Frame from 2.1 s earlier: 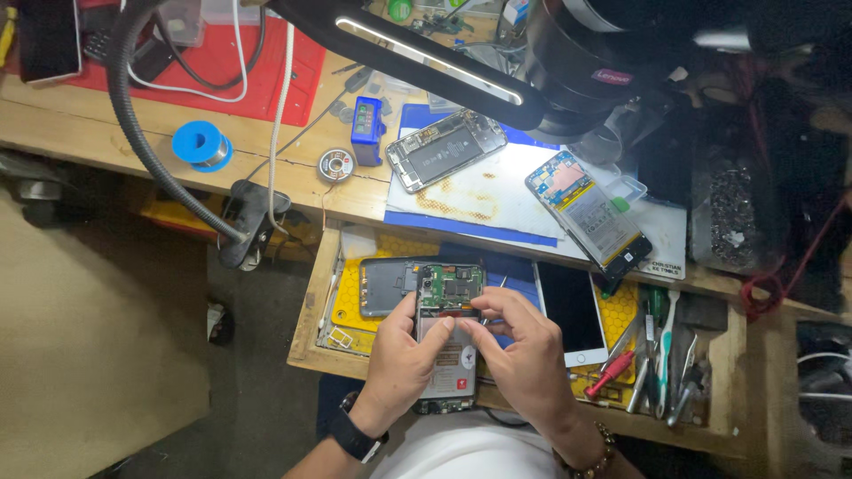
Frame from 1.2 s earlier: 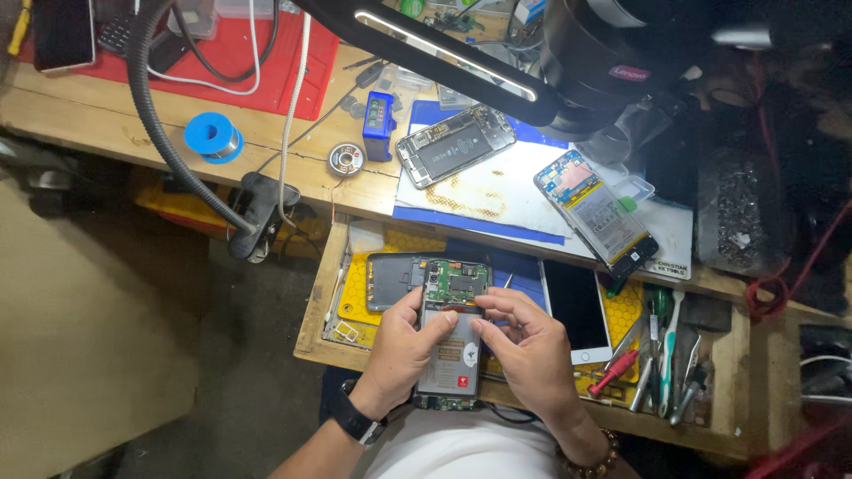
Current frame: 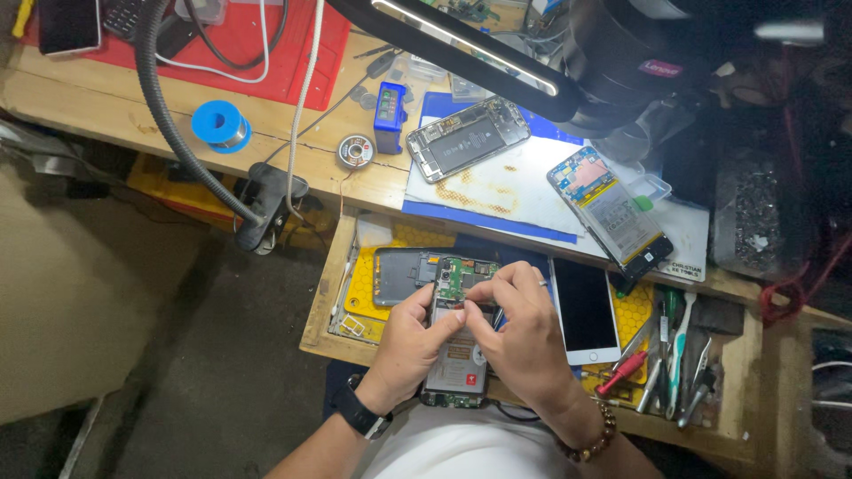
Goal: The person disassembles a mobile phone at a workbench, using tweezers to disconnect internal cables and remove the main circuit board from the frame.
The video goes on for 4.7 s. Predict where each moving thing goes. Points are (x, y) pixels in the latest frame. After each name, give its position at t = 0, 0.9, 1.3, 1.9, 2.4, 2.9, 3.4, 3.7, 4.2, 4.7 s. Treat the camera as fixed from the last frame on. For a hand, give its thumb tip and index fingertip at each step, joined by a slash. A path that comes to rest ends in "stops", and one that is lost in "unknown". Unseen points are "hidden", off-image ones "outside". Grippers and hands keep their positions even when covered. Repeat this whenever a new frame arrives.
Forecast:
left hand: (464, 312)/(471, 295) (466, 315)/(474, 296) (471, 315)/(479, 296) (470, 315)/(477, 298) (472, 317)/(478, 296) (465, 307)/(472, 296) (469, 314)/(469, 292) (471, 318)/(471, 292) (472, 319)/(472, 297) (447, 305)/(468, 288)
right hand: (469, 307)/(474, 297) (467, 311)/(471, 298) (466, 305)/(473, 299) (467, 305)/(474, 300) (493, 295)/(491, 284) (494, 322)/(500, 293) (492, 321)/(492, 301) (476, 315)/(481, 299) (476, 317)/(470, 306) (501, 310)/(491, 292)

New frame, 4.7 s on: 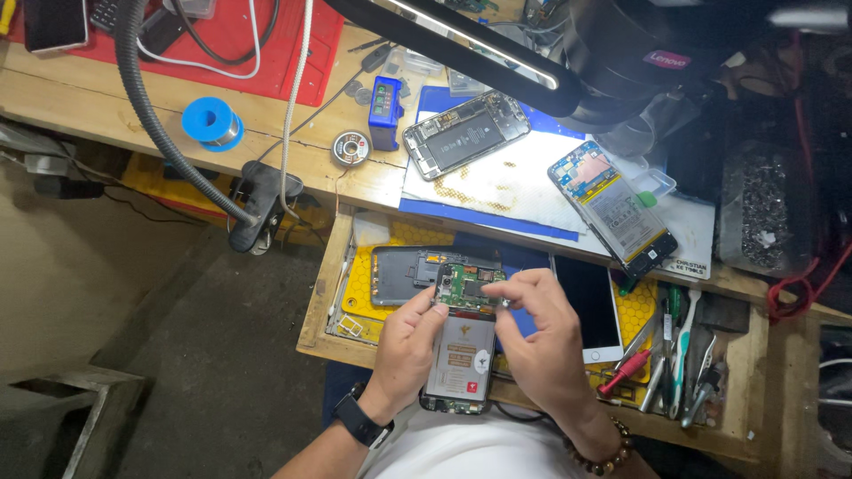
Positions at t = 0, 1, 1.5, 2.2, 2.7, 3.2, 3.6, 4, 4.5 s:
left hand: (444, 307)/(465, 288) (461, 313)/(469, 292) (461, 314)/(471, 295) (459, 315)/(470, 296) (462, 317)/(471, 300) (457, 310)/(466, 290) (458, 310)/(463, 287) (467, 309)/(466, 288) (466, 314)/(461, 287)
right hand: (498, 311)/(488, 293) (492, 315)/(492, 304) (486, 317)/(492, 303) (482, 317)/(484, 306) (481, 315)/(486, 310) (486, 330)/(489, 298) (485, 332)/(486, 310) (489, 332)/(487, 314) (511, 338)/(492, 323)

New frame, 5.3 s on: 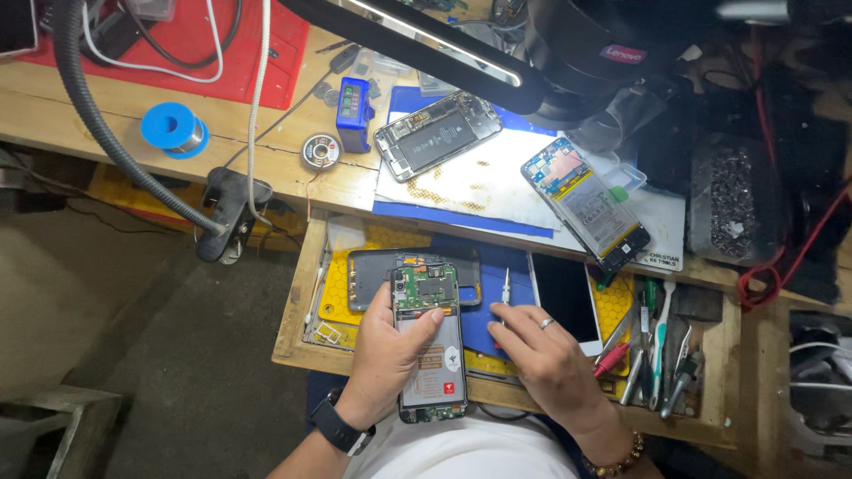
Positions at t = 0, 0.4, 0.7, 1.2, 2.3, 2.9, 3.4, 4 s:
curved metal tweezers: (615, 333) (615, 333) (615, 333) (615, 333) (615, 333) (609, 344) (635, 334) (542, 358)
right hand: (508, 342)/(496, 320) (515, 382)/(517, 369) (498, 414)/(507, 378) (560, 379)/(562, 359) (664, 345)/(676, 336) (642, 338)/(627, 325) (653, 342)/(642, 323) (558, 388)/(551, 363)

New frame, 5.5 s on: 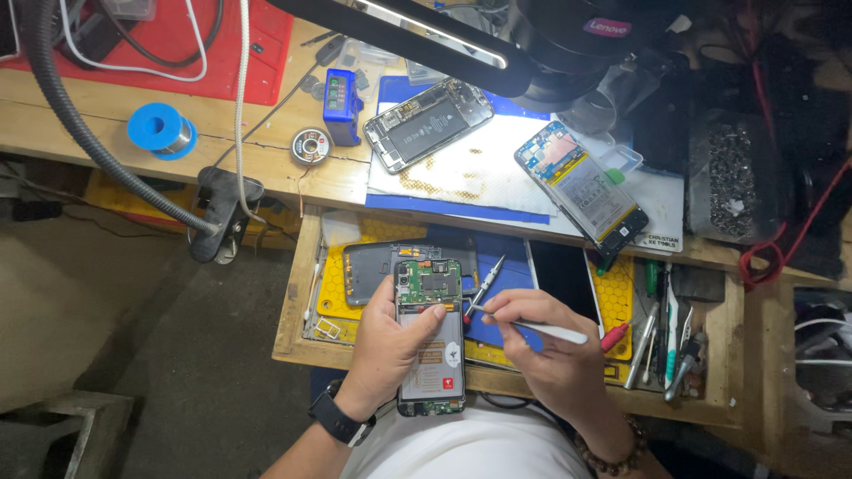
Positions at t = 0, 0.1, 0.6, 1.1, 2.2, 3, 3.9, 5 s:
curved metal tweezers: (530, 325) (523, 331) (526, 308) (545, 315) (537, 305) (506, 263) stops
silver precision screwdriver with red cap: (485, 289) (485, 289) (485, 289) (485, 289) (485, 289) (485, 289) (485, 283) (508, 282)
right hand: (498, 331)/(498, 316) (496, 334)/(497, 321) (514, 316)/(509, 305) (528, 321)/(523, 306) (523, 312)/(526, 294) (482, 327)/(470, 314) (494, 333)/(484, 312) (488, 292)/(510, 263)

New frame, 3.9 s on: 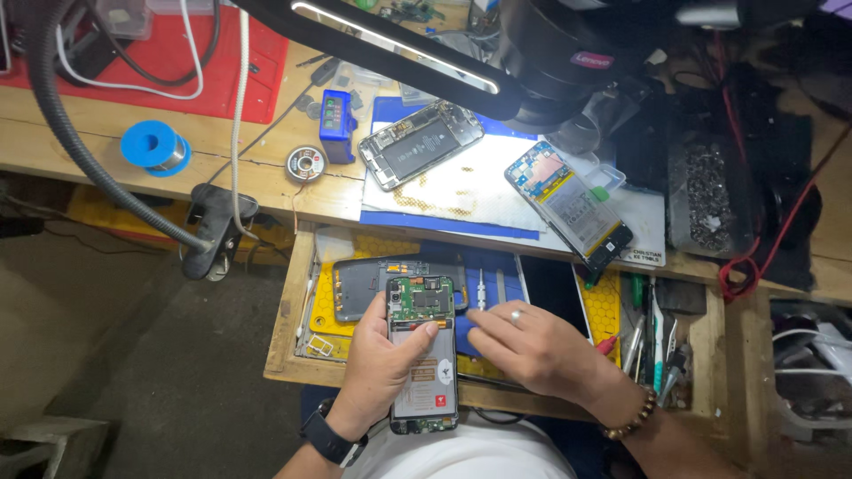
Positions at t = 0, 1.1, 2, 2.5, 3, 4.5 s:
opened phone with green circuit board: (422, 354) (427, 355) (427, 355) (425, 357) (426, 357) (391, 370)
silver precision screwdriver with red cap: (481, 298) (502, 296) (482, 278) (474, 285) (478, 285) (443, 312)
left hand: (435, 324)/(428, 298) (438, 324)/(430, 295) (439, 324)/(430, 295) (439, 324)/(430, 296) (441, 326)/(433, 295) (398, 330)/(409, 303)
right hand: (491, 347)/(480, 327) (485, 307)/(507, 279) (468, 292)/(476, 269) (465, 298)/(469, 259) (470, 299)/(474, 258) (439, 320)/(455, 313)

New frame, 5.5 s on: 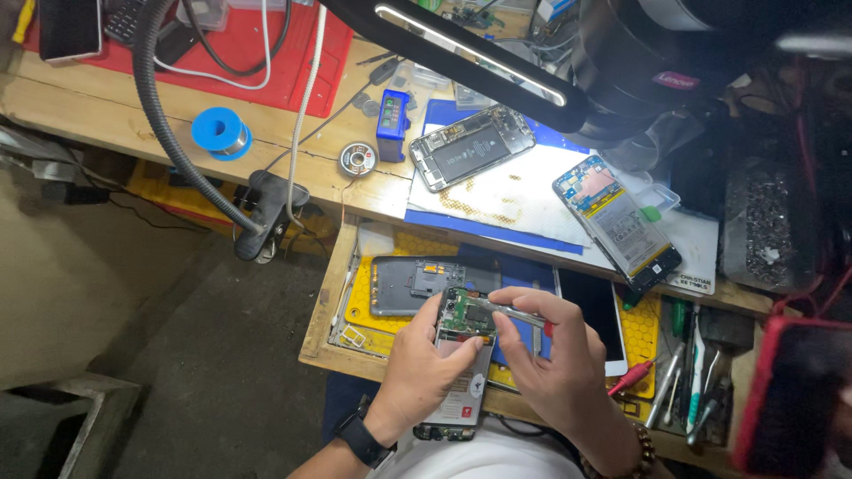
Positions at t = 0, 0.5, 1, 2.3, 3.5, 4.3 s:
silver precision screwdriver with red cap: (516, 314) (519, 315) (534, 318) hidden (533, 324) (523, 309)
left hand: (478, 339)/(468, 303) (487, 340)/(477, 297) (490, 340)/(484, 302) stops
right hand: (497, 319)/(523, 299) (500, 320)/(525, 300) (515, 318)/(541, 302) (510, 326)/(535, 310) (509, 324)/(534, 309) (506, 323)/(525, 301)

